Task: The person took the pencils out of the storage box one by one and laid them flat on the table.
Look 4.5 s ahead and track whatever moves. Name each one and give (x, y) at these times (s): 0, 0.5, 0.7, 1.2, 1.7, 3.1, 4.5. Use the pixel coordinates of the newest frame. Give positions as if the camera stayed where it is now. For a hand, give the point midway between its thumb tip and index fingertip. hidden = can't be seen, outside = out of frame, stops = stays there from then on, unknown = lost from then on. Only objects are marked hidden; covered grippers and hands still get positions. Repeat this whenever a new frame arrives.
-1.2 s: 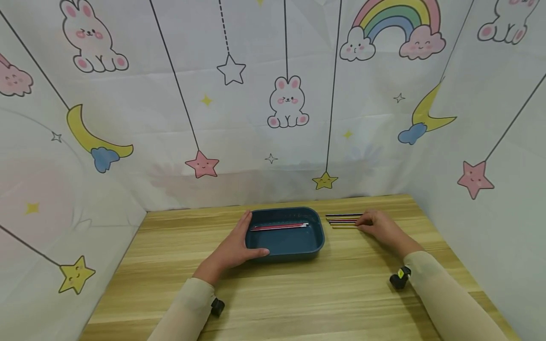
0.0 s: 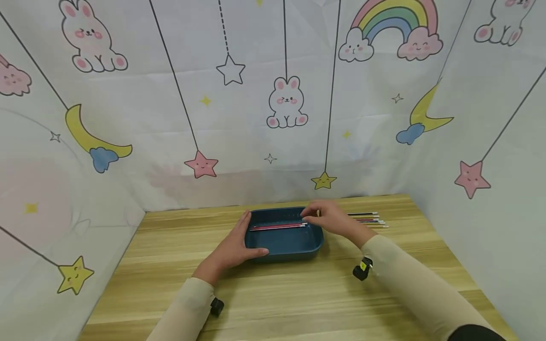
right hand: (297, 218) (276, 226) (272, 227) (271, 227) (272, 229) (271, 233) (277, 224)

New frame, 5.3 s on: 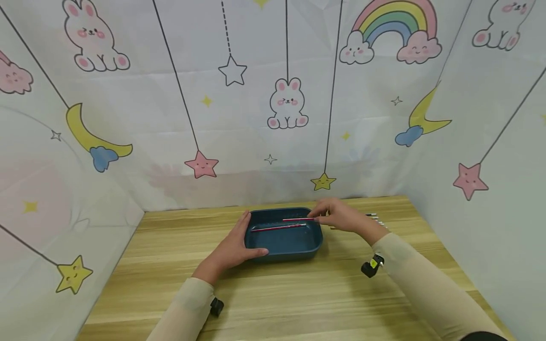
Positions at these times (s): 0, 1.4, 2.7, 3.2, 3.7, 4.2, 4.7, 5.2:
red pencil with white eraser: (311, 219) (353, 221) (362, 229) stops
right hand: (306, 218) (348, 221) (353, 228) (353, 228) (351, 227) (351, 226) (339, 220) (306, 217)

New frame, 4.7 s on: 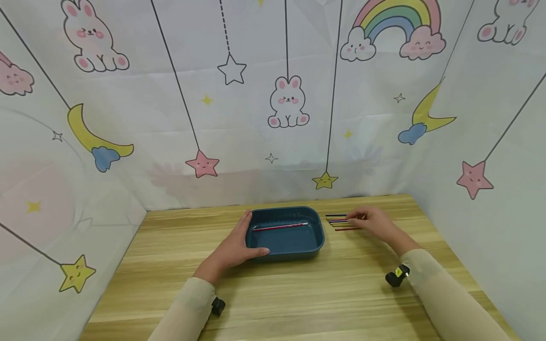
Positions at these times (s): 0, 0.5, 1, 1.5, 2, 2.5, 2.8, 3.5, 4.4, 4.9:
right hand: (340, 219) (307, 216) (282, 220) (272, 223) (271, 225) (273, 229) stops

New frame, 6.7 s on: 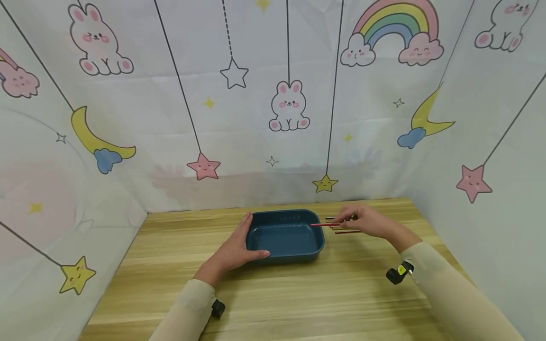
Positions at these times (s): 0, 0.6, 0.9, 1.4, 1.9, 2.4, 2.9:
pinkish-red striped pencil: (339, 224) (358, 227) (362, 231) stops
right hand: (330, 224) (348, 226) (353, 229) stops

